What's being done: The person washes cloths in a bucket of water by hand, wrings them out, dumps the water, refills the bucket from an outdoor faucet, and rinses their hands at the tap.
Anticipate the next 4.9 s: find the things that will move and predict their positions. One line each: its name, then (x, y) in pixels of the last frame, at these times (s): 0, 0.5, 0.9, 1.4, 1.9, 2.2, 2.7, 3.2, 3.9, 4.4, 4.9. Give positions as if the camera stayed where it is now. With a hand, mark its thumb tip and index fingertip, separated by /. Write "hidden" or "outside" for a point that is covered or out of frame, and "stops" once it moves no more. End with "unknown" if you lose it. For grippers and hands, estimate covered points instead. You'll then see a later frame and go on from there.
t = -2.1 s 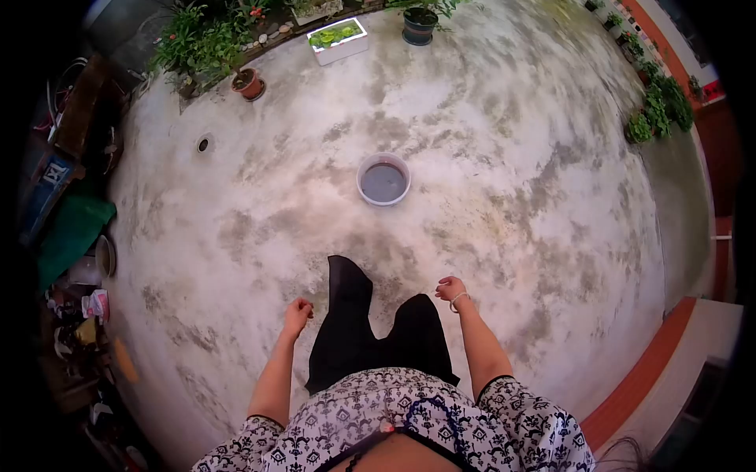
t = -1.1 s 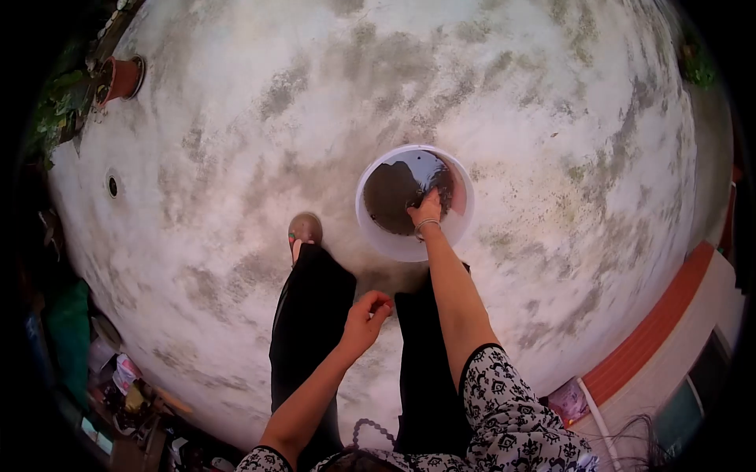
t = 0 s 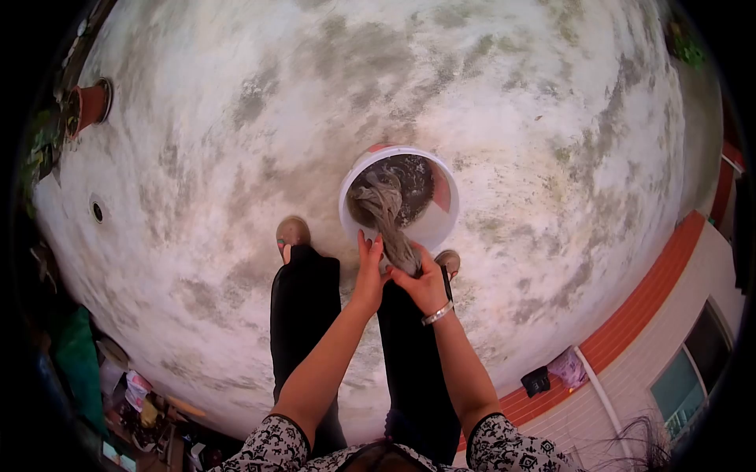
gray cloth: (385, 218) (393, 208) (387, 218) (381, 205) (376, 193) (384, 201) (380, 222) (371, 223) (374, 216) (378, 214) (393, 209)
steel wool scrubber: hidden hidden hidden (406, 187) (392, 221) (397, 242) (436, 196) (418, 190) (418, 205) (442, 209) (433, 271)
left hand: (378, 244)/(365, 234) (397, 233)/(395, 229) (406, 256)/(412, 234) (392, 271)/(396, 243) (383, 246)/(371, 231) (386, 238)/(385, 228) (382, 262)/(370, 235) (372, 255)/(360, 230) (371, 252)/(362, 249) (371, 251)/(361, 247) (397, 253)/(399, 250)
right hand: (395, 267)/(401, 253) (408, 227)/(412, 227) (406, 206)/(432, 195) (392, 200)/(405, 175) (395, 220)/(401, 207) (405, 245)/(412, 233) (435, 202)/(446, 203) (408, 210)/(417, 197) (419, 216)/(432, 205) (444, 225)/(456, 209) (446, 287)/(451, 268)

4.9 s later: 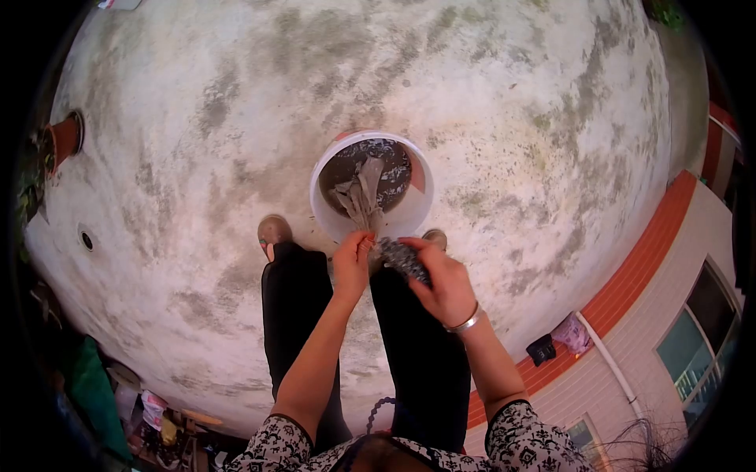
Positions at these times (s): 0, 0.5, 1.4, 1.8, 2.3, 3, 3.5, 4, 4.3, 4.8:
gray cloth: (361, 198) (348, 202) (357, 173) (342, 150) (336, 214) (389, 155) (351, 191) (355, 195) (375, 223) (367, 238)
steel wool scrubber: (404, 260) (480, 171) stops
left hand: (371, 242)/(373, 239) (367, 245)/(352, 216) (337, 246)/(324, 221) (314, 245)/(290, 221) (304, 251)/(281, 226) (307, 254)/(293, 231) (318, 253)/(307, 230) (336, 253)/(332, 232) (362, 256)/(367, 240) (351, 274)/(348, 263)
right hand: (420, 275)/(422, 255) (450, 204)/(458, 201) (398, 156)/(393, 159) (341, 143)/(351, 135) (348, 252)/(349, 243) (408, 188)/(405, 169) (362, 191)/(362, 187) (372, 209)/(371, 203) (386, 282)/(385, 271) (425, 256)/(420, 241)

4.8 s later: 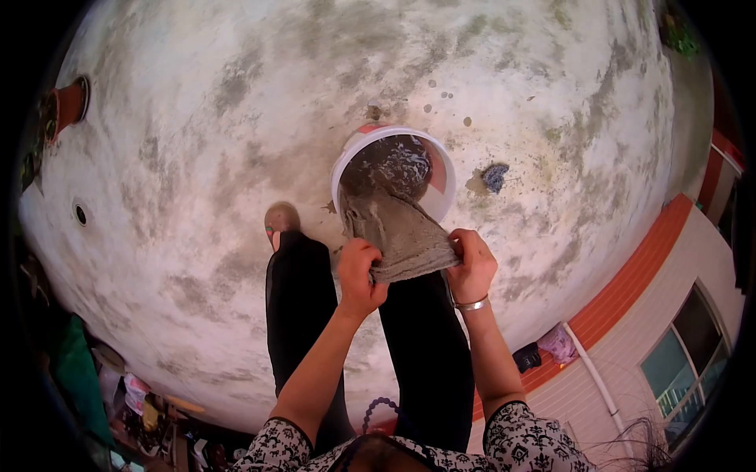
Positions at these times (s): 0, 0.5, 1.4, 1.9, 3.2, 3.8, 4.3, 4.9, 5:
gray cloth: (398, 234) (366, 184) (400, 236) (391, 249) hidden hidden hidden hidden hidden
left hand: (379, 268)/(379, 257) (377, 247)/(370, 225) (377, 234)/(387, 221) (372, 218)/(385, 211) (462, 300)/(463, 289) (439, 278)/(436, 272) (209, 329)/(210, 332) outside (277, 471)/outside
right hand: (451, 255)/(449, 241) (377, 195)/(376, 191) (418, 214)/(412, 200) (377, 266)/(403, 258) (403, 281)/(387, 287) (375, 252)/(364, 253) (427, 141)/(441, 116) (442, 161)/(435, 161) (447, 178)/(435, 176)

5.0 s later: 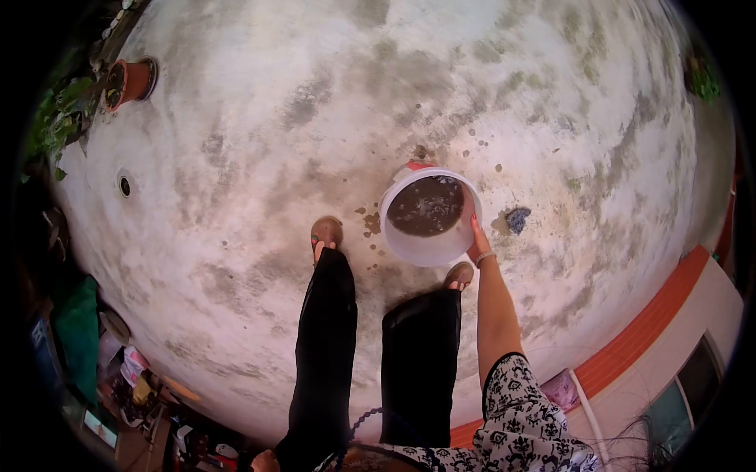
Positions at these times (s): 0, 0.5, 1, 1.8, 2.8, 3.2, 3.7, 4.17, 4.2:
white plastic bucket: (430, 215) (430, 215) (430, 215) (426, 229) hidden hidden hidden hidden hidden
left hand: (274, 457)/(274, 459) (274, 446)/(275, 447) (290, 447)/(290, 446) (289, 455)/(288, 453) unknown
right hand: (476, 215)/(466, 212) (494, 218)/(466, 208) (446, 250)/(445, 251) (424, 260)/(435, 250) unknown

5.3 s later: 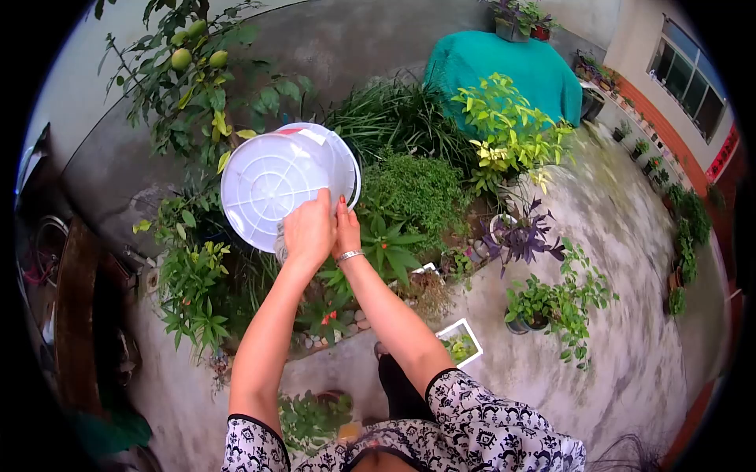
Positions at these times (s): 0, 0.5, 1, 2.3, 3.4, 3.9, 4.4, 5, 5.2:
white plastic bucket: (288, 186) (284, 443) outside (124, 436) (111, 300) (132, 286) (146, 277) (150, 285) (149, 286)
gray cloth: (281, 244) outside outside (133, 466) (104, 315) (121, 296) (134, 286) stops
left hand: (331, 215)/(321, 206) outside/(249, 465) outside (135, 455)/(136, 453) (109, 314)/(112, 317) (127, 298)/(129, 301) (138, 289)/(139, 291) stops
right hand: (342, 200)/(335, 205) (276, 416)/(284, 408) outside (116, 429)/(116, 424) (133, 317)/(133, 319) (138, 310)/(139, 313) (161, 305)/(165, 313) (167, 315)/(176, 312) (164, 318)/(176, 316)

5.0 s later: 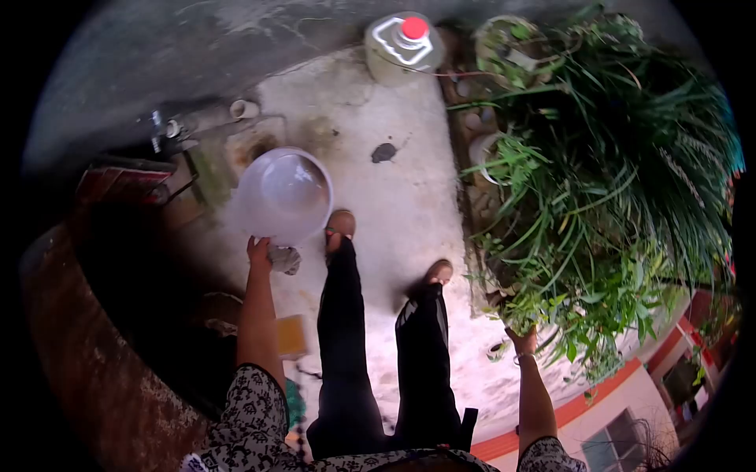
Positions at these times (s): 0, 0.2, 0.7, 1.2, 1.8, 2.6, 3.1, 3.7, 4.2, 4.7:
white plastic bucket: (283, 197) (279, 197) (273, 199) (271, 199) (252, 184) (198, 173) (198, 173) (198, 173) (221, 186) (253, 248)
gray cloth: (283, 258) (262, 254) (248, 257) (250, 229) (223, 164) stops
left hand: (266, 238)/(258, 231) (252, 233)/(251, 227) (236, 232)/(232, 225) (238, 215)/(236, 218) (244, 228)/(245, 220) (160, 129)/(141, 119) (168, 132)/(145, 112) (164, 165)/(163, 161) (248, 230)/(246, 227) (280, 283)/(274, 279)
right hand: (506, 332)/(527, 319) (497, 339)/(522, 324) (474, 365)/(505, 347) (387, 336)/(391, 329) (393, 325)/(393, 322) (411, 327)/(410, 325) (411, 323)/(410, 321) (424, 325)/(422, 322) (428, 322)/(426, 321) (436, 325)/(433, 323)

